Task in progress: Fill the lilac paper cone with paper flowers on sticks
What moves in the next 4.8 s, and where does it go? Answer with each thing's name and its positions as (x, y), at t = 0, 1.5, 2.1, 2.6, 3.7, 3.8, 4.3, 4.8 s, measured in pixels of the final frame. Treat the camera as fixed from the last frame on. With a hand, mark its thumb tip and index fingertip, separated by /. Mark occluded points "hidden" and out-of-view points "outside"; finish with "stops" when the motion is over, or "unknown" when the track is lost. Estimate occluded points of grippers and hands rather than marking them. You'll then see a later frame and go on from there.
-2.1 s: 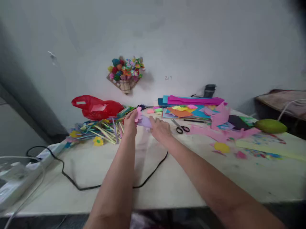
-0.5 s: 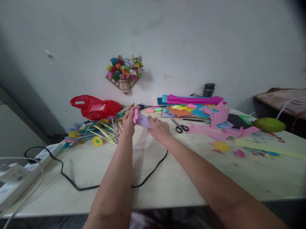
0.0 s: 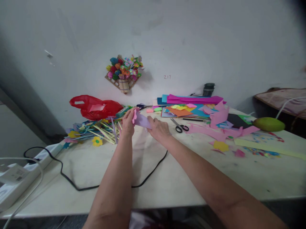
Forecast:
lilac paper cone with pink petal rim: (142, 119) (142, 120) (143, 117) (148, 116) (155, 112) (155, 113) (154, 114) (155, 111)
left hand: (134, 110)/(137, 109) (135, 112)/(135, 111) (122, 107)/(136, 106) (132, 109)/(138, 108) (148, 118)/(149, 106) (147, 118)/(149, 107) (147, 117)/(149, 109) (149, 116)/(141, 105)
right hand: (148, 127)/(148, 119) (149, 126)/(148, 118) (147, 125)/(149, 117) (151, 128)/(153, 116) (154, 122)/(158, 119) (153, 123)/(157, 120) (153, 123)/(156, 121) (155, 121)/(158, 119)

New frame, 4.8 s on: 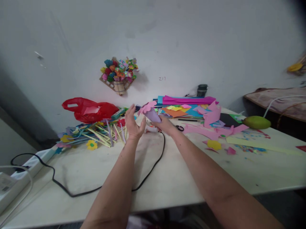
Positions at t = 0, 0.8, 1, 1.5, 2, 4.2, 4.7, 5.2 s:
lilac paper cone with pink petal rim: (151, 113) (137, 111) (139, 112) (140, 113) (140, 114) stops
left hand: (145, 118)/(137, 107) (145, 116)/(139, 112) (147, 119)/(140, 114) (147, 120)/(142, 115) (147, 121)/(142, 116) unknown
right hand: (150, 123)/(153, 120) (150, 122)/(148, 118) (152, 116)/(149, 118) (152, 116)/(152, 118) (152, 116)/(152, 120) (150, 117)/(151, 122) (149, 119)/(152, 123) (150, 120)/(153, 124)

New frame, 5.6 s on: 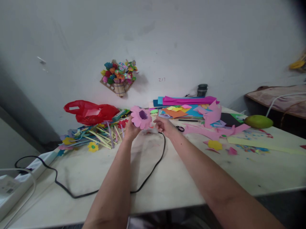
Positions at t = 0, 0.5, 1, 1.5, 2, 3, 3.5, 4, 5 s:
right hand: (154, 116)/(155, 122) (152, 123)/(148, 122) (153, 124)/(151, 125) (155, 118)/(153, 118) (172, 113)/(172, 115) (153, 122)/(153, 123) (159, 111)/(157, 117) (156, 113)/(157, 115) (159, 112)/(157, 115)

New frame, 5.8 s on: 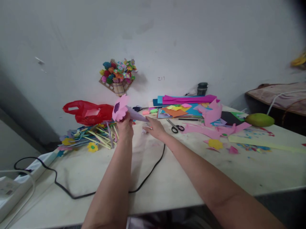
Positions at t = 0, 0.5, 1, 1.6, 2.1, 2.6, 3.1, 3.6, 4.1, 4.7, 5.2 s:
lilac paper cone with pink petal rim: (127, 111) (125, 110) (120, 110) (123, 110) (133, 114) (132, 116) (132, 115) (134, 115) (136, 116) (129, 112) (123, 110)
white hot glue gun with black cord: (146, 130) (146, 130) (143, 124) (140, 120) (145, 121) stops
salmon-pink highlighter: (146, 113) (146, 113) (146, 113) (146, 113) (146, 113) (144, 112) (168, 110) stops
green highlighter: (154, 111) (154, 111) (154, 111) (154, 111) (154, 111) (154, 111) (154, 111) (154, 111) (152, 109) (168, 107) (168, 107)
left hand: (130, 112)/(124, 110) (127, 105)/(125, 106) (122, 105)/(122, 108) (126, 104)/(127, 109) (136, 109)/(134, 111) (135, 110)/(132, 112) (136, 109)/(134, 111) (138, 109)/(136, 112) (139, 110)/(137, 113) (131, 107)/(130, 109) (125, 104)/(126, 106)
right hand: (144, 127)/(145, 117) (147, 125)/(148, 122) (149, 130)/(151, 127) (143, 121)/(148, 122) (150, 113)/(149, 111) (146, 114)/(144, 111) unknown

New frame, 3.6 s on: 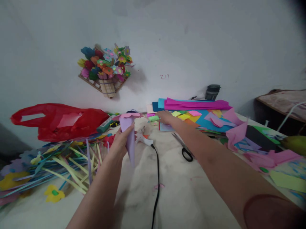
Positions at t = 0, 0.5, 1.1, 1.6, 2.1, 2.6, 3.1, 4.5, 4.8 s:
lilac paper cone with pink petal rim: (129, 132) (131, 135) (119, 129) (111, 126) (106, 133) (116, 134) (117, 133) (133, 137) (138, 138)
white hot glue gun with black cord: (145, 141) (145, 141) (145, 141) (145, 141) (145, 141) (143, 140) (142, 132) stops
green highlighter: (153, 118) (152, 117) (174, 115) stops
left hand: (134, 124)/(131, 127) (136, 126)/(133, 128) (123, 121)/(122, 124) (114, 117)/(115, 119) (109, 124)/(110, 127) (119, 126)/(120, 128) (120, 124)/(121, 127) (137, 126)/(135, 130) (142, 127)/(140, 131)
right hand: (158, 120)/(156, 116) (158, 118)/(154, 115) (157, 126)/(156, 125) (151, 119)/(151, 121) (131, 129)/(130, 125) (144, 146)/(150, 140) (145, 136)/(148, 133) (171, 127)/(170, 126) (169, 131)/(168, 128)

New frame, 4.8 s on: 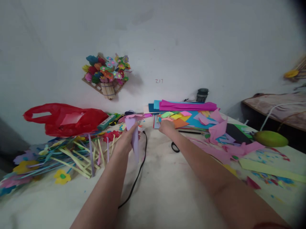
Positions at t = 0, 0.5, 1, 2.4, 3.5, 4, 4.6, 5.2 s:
lilac paper cone with pink petal rim: (133, 132) (131, 133) (133, 132) (116, 136) (106, 138) (89, 142) (63, 148) (75, 147)
left hand: (137, 123)/(135, 126) (135, 124)/(133, 128) (134, 124)/(134, 126) (128, 151)/(122, 140) (108, 151)/(103, 146) unknown
right hand: (161, 128)/(161, 126) (155, 124)/(155, 121) (154, 123)/(154, 124) (125, 153)/(125, 143) (114, 148)/(111, 144) (113, 156)/(113, 157) (108, 158)/(107, 155) (108, 159)/(107, 158)

